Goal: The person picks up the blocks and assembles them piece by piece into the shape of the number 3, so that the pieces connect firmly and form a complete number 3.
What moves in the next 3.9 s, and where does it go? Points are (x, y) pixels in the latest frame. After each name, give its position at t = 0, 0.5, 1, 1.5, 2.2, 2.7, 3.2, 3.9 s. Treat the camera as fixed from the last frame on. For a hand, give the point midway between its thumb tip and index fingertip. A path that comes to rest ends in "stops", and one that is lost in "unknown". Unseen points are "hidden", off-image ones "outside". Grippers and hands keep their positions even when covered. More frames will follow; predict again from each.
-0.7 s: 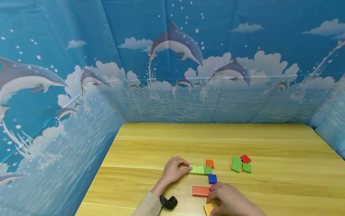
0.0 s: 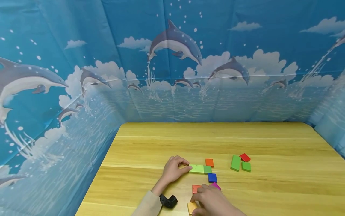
yellow square block: (192, 208) (186, 204) (183, 197) (185, 193) (186, 188) (187, 187) stops
right hand: (198, 209) (191, 206) (187, 197) (190, 193) (192, 189) (194, 188) stops

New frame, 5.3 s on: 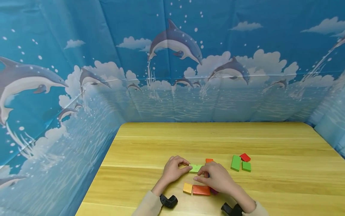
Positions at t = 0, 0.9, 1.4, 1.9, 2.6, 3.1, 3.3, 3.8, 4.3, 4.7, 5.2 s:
red square block: (245, 157) (245, 157) (245, 157) (237, 152) (220, 150) (215, 153) (214, 152) (213, 153) (212, 153) (211, 154) (209, 154)
right hand: (201, 178) (252, 155) (251, 157) (243, 153) (226, 152) (221, 154) (220, 154) (220, 153) (219, 154) stops

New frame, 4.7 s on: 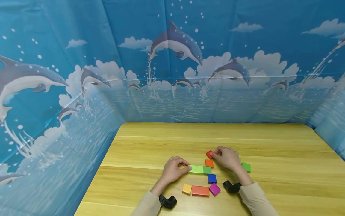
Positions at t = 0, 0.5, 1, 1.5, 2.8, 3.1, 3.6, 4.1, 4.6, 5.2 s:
long green block: (235, 164) (235, 164) (235, 164) (235, 164) (235, 164) (231, 161) (225, 160) (219, 157) (217, 153) (211, 143)
right hand: (219, 155) (217, 156) (215, 156) (214, 155) (232, 152) (238, 162) (232, 160) (227, 156) (228, 155) (220, 143)

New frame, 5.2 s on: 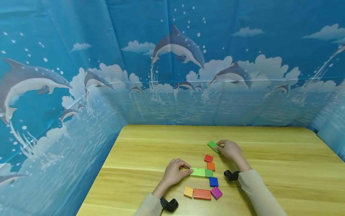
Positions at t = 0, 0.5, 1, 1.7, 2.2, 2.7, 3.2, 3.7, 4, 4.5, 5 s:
long green block: (214, 146) (213, 148) (205, 144) (198, 147) (197, 151) stops
right hand: (222, 146) (222, 149) (214, 144) (206, 146) (205, 148) (206, 150) stops

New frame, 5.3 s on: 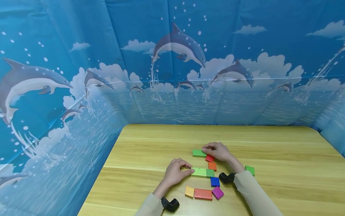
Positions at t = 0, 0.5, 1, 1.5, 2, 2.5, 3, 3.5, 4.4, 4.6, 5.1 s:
green square block: (250, 170) (250, 170) (249, 170) (239, 161) (220, 149) (213, 146) (209, 145) (200, 143) (189, 145) (187, 146) (187, 150)
right hand: (208, 149) (230, 149) (252, 169) (243, 162) (224, 150) (218, 144) (217, 145) (208, 141) (197, 143) (194, 145) (193, 148)

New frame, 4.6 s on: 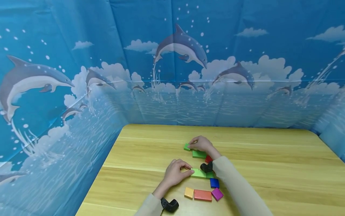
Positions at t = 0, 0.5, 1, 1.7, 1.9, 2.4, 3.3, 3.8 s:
green square block: (188, 147) (187, 151) (188, 154) stops
right hand: (194, 146) (193, 149) (193, 151) (193, 153) (194, 153) (194, 155) (201, 142) (223, 142)

